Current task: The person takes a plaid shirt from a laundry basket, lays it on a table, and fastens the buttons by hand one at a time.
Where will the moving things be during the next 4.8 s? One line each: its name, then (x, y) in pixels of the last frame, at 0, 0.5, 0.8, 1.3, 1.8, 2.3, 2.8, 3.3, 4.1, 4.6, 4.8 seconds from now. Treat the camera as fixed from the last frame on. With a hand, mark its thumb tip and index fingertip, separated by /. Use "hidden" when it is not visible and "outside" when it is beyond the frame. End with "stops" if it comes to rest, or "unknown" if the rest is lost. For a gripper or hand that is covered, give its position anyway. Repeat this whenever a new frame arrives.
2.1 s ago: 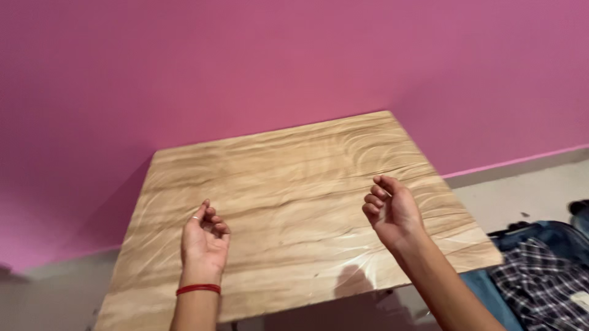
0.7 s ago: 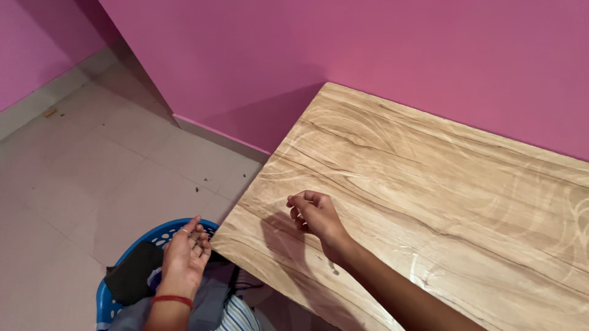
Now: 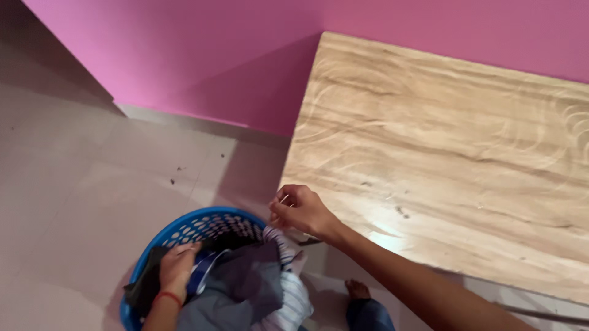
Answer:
blue and white plaid shirt: (202, 270) (202, 270) (214, 279) (189, 284) (137, 301) (32, 260) (36, 171) hidden (281, 217) (333, 265) (344, 244)
grey garment: (237, 292) (237, 292) (237, 292) (237, 292) (215, 330) outside outside (283, 323) (190, 262) outside outside
left hand: (200, 243)/(197, 245) (234, 284)/(208, 274) (228, 277)/(217, 277) (209, 259)/(200, 257) (158, 230)/(143, 236) (65, 123)/(45, 151) (12, 38)/(39, 77) (247, 232)/(135, 167) (144, 203)/(141, 194) (267, 151)/(260, 131) (252, 119)/(250, 108)
right hand: (272, 202)/(275, 209) (248, 264)/(245, 250) (256, 273)/(242, 248) (235, 263)/(228, 247) (216, 247)/(214, 238) (191, 161)/(203, 173) (175, 10)/(181, 64) unknown

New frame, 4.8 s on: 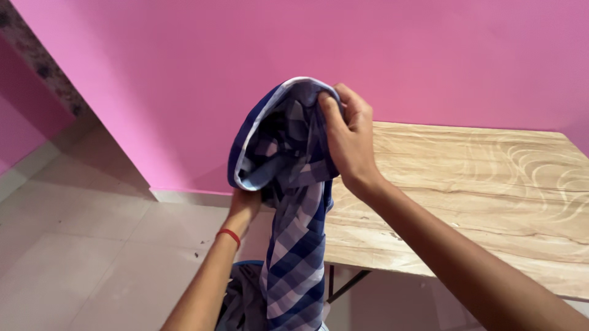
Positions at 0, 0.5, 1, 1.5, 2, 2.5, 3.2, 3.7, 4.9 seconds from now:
blue and white plaid shirt: (296, 221) (306, 190) (373, 166) (529, 142) (469, 184) (419, 193) (421, 213) stops
left hand: (260, 178)/(259, 173) (261, 110)/(271, 97) (360, 53)/(364, 59) (485, 46)/(497, 49) (401, 124)/(405, 127) (346, 164)/(344, 169) (405, 165)/(395, 158) (398, 182)/(385, 170) (397, 175)/(387, 159)
right hand: (323, 93)/(313, 106) (411, 66)/(404, 66) (477, 128)/(468, 118) outside (484, 98)/(491, 88) (413, 121)/(410, 102) (446, 168)/(443, 166) (454, 202)/(459, 188) (450, 188)/(452, 173)

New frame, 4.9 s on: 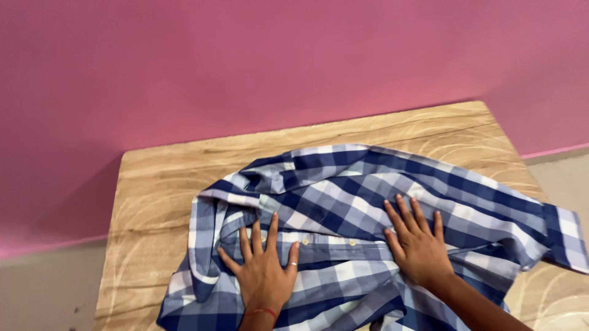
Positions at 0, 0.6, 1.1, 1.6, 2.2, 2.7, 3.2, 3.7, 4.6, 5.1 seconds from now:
blue and white plaid shirt: (354, 246) (357, 243) (375, 254) (391, 271) (415, 244) (507, 184) (445, 218) (405, 253) (394, 277) (385, 278)
left hand: (297, 244)/(276, 211) (301, 251)/(281, 234) (304, 262)/(299, 248) (396, 303)/(333, 250) (244, 248)/(223, 181) outside (13, 207)/(38, 188) (178, 284)/(177, 267) (325, 306)/(306, 262) outside/(279, 316)
right hand: (387, 232)/(387, 200) (398, 283)/(394, 271) (435, 276)/(468, 274) (470, 275)/(455, 252) outside outside outside outside (515, 291)/(498, 256) outside/(502, 283)

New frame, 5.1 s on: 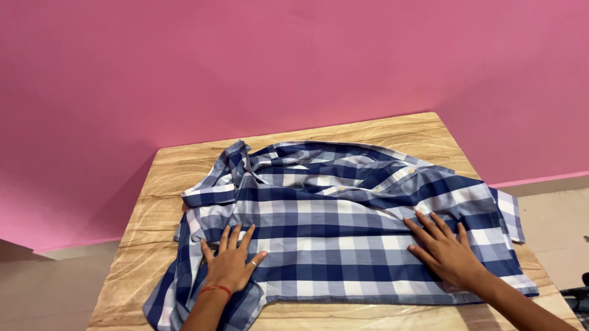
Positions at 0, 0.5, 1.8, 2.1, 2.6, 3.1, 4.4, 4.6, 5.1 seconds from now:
blue and white plaid shirt: (336, 228) (336, 228) (325, 186) (321, 171) (320, 196) (298, 208) (299, 215) stops
left hand: (265, 252)/(252, 228) (254, 184)/(250, 181) (247, 111)/(243, 112) (247, 126)/(224, 100) (269, 225)/(249, 205) (248, 223)/(231, 207) (348, 220)/(342, 196) (351, 211)/(337, 200) (338, 190)/(341, 190)
right hand: (412, 250)/(406, 219) (400, 179)/(401, 164) (394, 113)/(397, 117) (373, 95)/(371, 68) (386, 231)/(392, 202) (400, 221)/(399, 205) (435, 218)/(434, 207) (430, 213)/(430, 208) (428, 181)/(426, 180)

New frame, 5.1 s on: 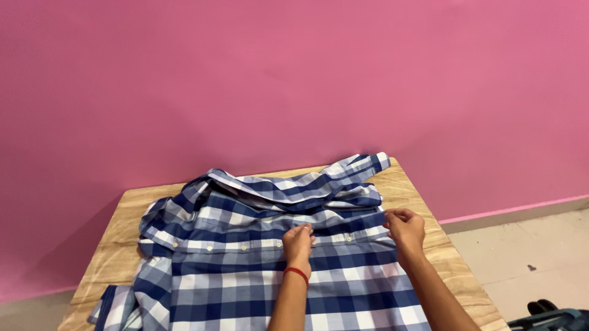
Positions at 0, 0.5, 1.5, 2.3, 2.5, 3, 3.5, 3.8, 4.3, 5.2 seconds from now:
left hand: (309, 225)/(312, 225) (309, 233)/(311, 234) (326, 219)/(330, 220) (342, 237)/(346, 234) (347, 236)/(353, 222) (349, 247)/(345, 233) (350, 250)/(338, 234) (348, 247)/(340, 235) (344, 243)/(337, 238) (345, 229)/(341, 231)
right hand: (388, 213)/(386, 213) (386, 229)/(383, 231) (401, 219)/(401, 215) (374, 234)/(361, 226) (371, 234)/(359, 218) (366, 225)/(365, 223) (359, 234)/(352, 229) (357, 239)/(347, 233) (357, 223)/(355, 223) (355, 222)/(354, 220)

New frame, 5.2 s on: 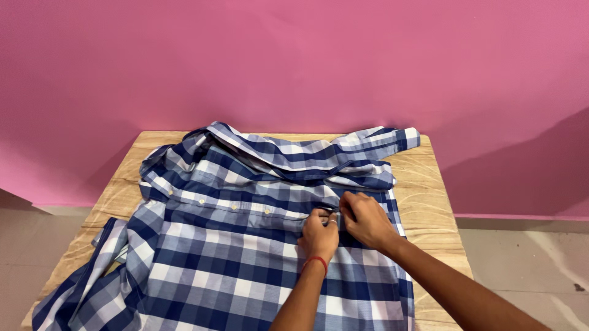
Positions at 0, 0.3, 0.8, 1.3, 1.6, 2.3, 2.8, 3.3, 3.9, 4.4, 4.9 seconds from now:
left hand: (334, 215)/(330, 216) (335, 214)/(332, 214) (337, 212)/(335, 214) (335, 212)/(334, 213) (335, 213)/(334, 213) (329, 210)/(329, 210) (263, 245)/(247, 220) (238, 262)/(230, 237) (234, 253)/(217, 226) (230, 247)/(212, 218) (266, 250)/(268, 237)
right hand: (344, 210)/(345, 207) (340, 213)/(341, 211) (345, 206)/(347, 205) (343, 203)/(346, 207) (343, 202)/(347, 208) (357, 218)/(361, 223) (319, 256)/(329, 232) (319, 279)/(335, 253) (332, 289)/(352, 264) (337, 280)/(357, 256) (310, 244)/(320, 229)

